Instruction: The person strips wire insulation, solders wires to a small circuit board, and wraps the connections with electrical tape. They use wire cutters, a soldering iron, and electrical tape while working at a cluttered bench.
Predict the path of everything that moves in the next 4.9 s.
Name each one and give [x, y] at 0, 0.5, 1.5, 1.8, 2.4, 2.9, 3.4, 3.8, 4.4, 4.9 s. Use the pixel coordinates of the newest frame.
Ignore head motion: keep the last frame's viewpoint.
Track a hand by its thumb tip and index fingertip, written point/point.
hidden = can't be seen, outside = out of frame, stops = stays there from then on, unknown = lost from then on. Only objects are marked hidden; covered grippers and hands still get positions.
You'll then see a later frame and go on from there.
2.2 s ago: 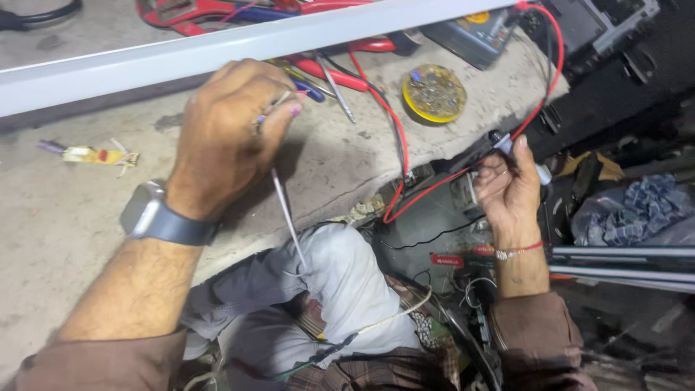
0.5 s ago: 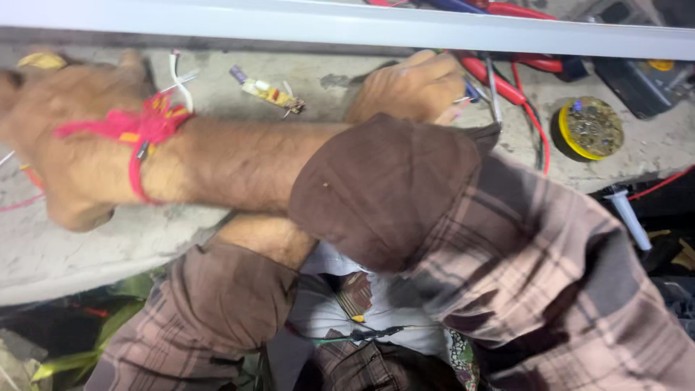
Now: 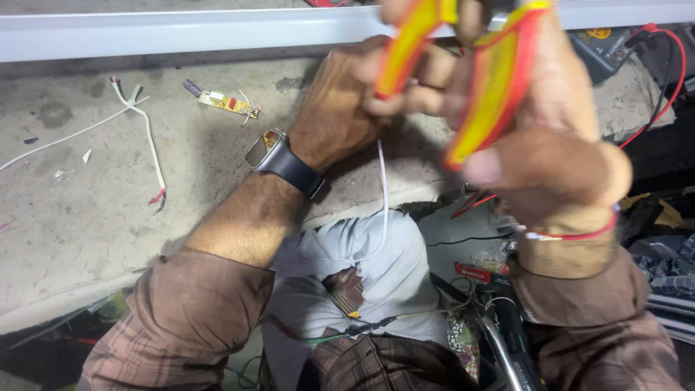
yellow and red wire stripper: [467, 54] [498, 120] [459, 113] [459, 114] [460, 119] [459, 119] [456, 120] [455, 120] [433, 74] [27, 122]
small circuit board with white cable: [381, 152] [378, 138] [377, 141] [377, 141] [377, 157] [378, 155] [376, 151] [376, 152] [391, 157] [392, 143]
left hand: [407, 96]/[414, 80] [420, 80]/[408, 69] [418, 76]/[409, 77] [417, 76]/[409, 76] [421, 72]/[408, 77] [419, 78]/[409, 75] [418, 82]/[409, 78] [418, 82]/[409, 78] [425, 91]/[412, 81] [419, 73]/[411, 70]
right hand: [463, 162]/outside [505, 152]/[468, 111] [463, 146]/[435, 125] [460, 148]/[439, 125] [446, 170]/[470, 93] [444, 168]/[467, 89] [444, 167]/[464, 93] [442, 162]/[464, 93] [377, 147]/[345, 11] [29, 242]/outside

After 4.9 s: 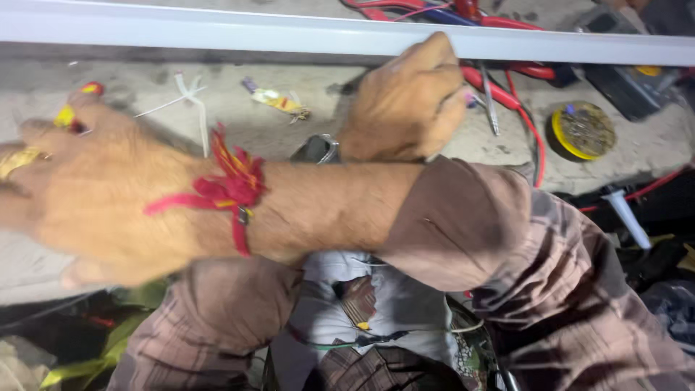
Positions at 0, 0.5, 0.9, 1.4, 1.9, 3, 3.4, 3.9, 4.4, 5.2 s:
yellow and red wire stripper: [71, 114] [74, 166] stops
small circuit board with white cable: [425, 169] [429, 154] [429, 157] [430, 161] [423, 158] [416, 153] [410, 158] [409, 163] [406, 163] [403, 168]
left hand: [462, 103]/[453, 99] [472, 104]/[452, 119] [447, 105]/[443, 123] [451, 123]/[454, 127] [449, 121]/[446, 123] [436, 106]/[434, 120] [433, 113]/[425, 126] [447, 117]/[434, 123] [439, 112]/[430, 119] [434, 114]/[427, 122]
right hand: [60, 238]/outside [530, 106]/[518, 100] [473, 117]/[467, 106] [461, 120]/[468, 101] [461, 103]/[442, 92] [445, 104]/[446, 96] [468, 107]/[467, 96] [451, 120]/[450, 113] [445, 124]/[445, 119] [441, 118]/[447, 101]

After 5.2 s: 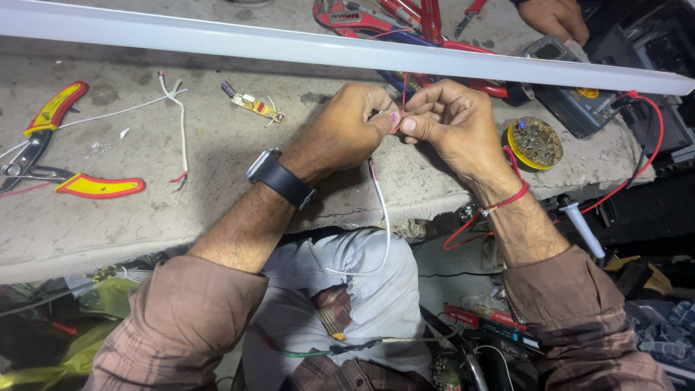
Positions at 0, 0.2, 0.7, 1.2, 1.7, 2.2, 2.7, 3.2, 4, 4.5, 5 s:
small circuit board with white cable: [371, 166] [372, 167] [369, 167] [367, 159] [369, 164] [366, 168] [372, 186] [365, 167] [363, 169] [372, 172] [374, 172]
black electrical tape roll: [519, 93] [519, 93] [519, 93] [519, 93] [519, 93] [519, 93] [519, 93] [544, 103] [592, 120] [560, 130] [507, 115]
left hand: [397, 116]/[393, 125] [398, 124]/[393, 125] [390, 124]/[384, 122] [398, 127]/[387, 128] [393, 120]/[386, 122] [384, 120]/[368, 118] [384, 120]/[378, 115] [387, 122]/[374, 119] [367, 172]/[343, 113] [398, 234]/[353, 236] [376, 236]/[386, 239]
right hand: [404, 121]/[410, 107] [405, 124]/[410, 113] [398, 124]/[407, 112] [405, 117]/[416, 105] [408, 113]/[413, 105] [403, 123]/[411, 118] [483, 141]/[498, 133] [501, 107]/[509, 101] [532, 160]/[565, 139] [523, 163]/[551, 151] [479, 148]/[498, 134]

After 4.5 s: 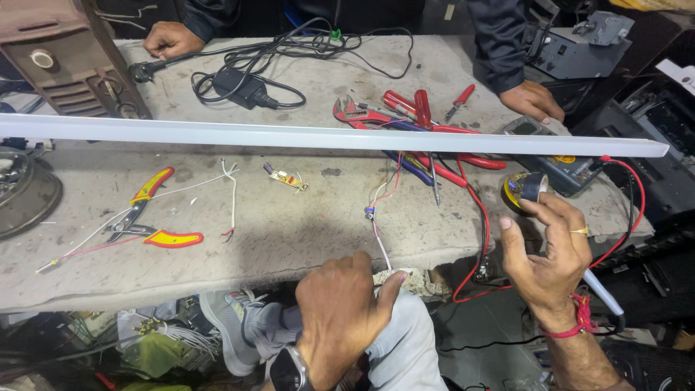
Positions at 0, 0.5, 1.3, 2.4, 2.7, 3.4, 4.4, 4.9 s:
small circuit board with white cable: [375, 225] [379, 227] [326, 182] [280, 207] [280, 207] [280, 207] [280, 207] [250, 216]
black electrical tape roll: [532, 188] [485, 178] [471, 177] [458, 186] [403, 198] [397, 198] [409, 195] [404, 196]
left hand: [402, 280]/[364, 282] [385, 284]/[395, 287] [279, 206]/[290, 190] [340, 215]/[333, 190] [413, 222]/[407, 166] [384, 196]/[386, 184] [352, 176]/[356, 148] [371, 173]/[378, 149]
right hand: [507, 216]/[527, 205] [468, 205]/[480, 193] [457, 203]/[467, 191] [453, 209]/[461, 201] [407, 218]/[424, 199] [401, 222]/[417, 205] [407, 212]/[424, 187] [413, 196]/[420, 179]

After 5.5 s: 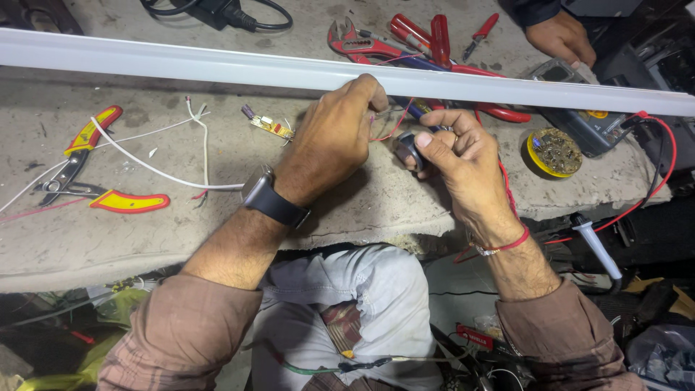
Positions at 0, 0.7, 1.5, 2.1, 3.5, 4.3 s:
black electrical tape roll: [414, 151] [404, 151] stops
left hand: [371, 110]/[379, 99] [377, 125]/[397, 116] [396, 134]/[397, 126] [395, 132]/[399, 120] [388, 121]/[393, 115] [394, 124]/[390, 126]
right hand: [422, 137]/[426, 124] [412, 138]/[418, 121] [405, 136]/[418, 120] [408, 137]/[421, 122] [400, 126]/[404, 109] [407, 122]/[410, 108]

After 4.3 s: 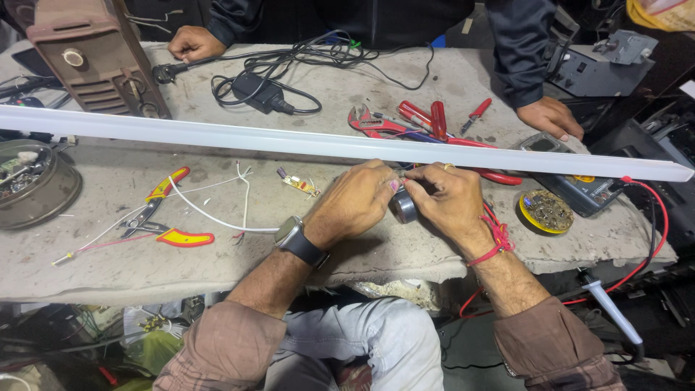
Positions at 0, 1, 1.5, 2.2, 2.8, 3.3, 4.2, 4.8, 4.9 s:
black electrical tape roll: [403, 205] [413, 193] [417, 193] [399, 183] [397, 184] [406, 202] [410, 210] [417, 210] [418, 208]
left hand: [394, 184]/[392, 186] [397, 175]/[390, 175] [393, 189]/[389, 185] [383, 181]/[388, 169] [388, 183]/[393, 164] [391, 183]/[393, 175] [392, 186]/[394, 190] [406, 196]/[395, 195] [407, 195]/[396, 196]
right hand: [407, 183]/[409, 172] [397, 194]/[405, 190] [395, 194]/[402, 192] [407, 190]/[406, 199] [414, 196]/[408, 190] [406, 189]/[408, 193] [412, 211]/[420, 223] [412, 206]/[408, 201] [413, 202]/[409, 198]

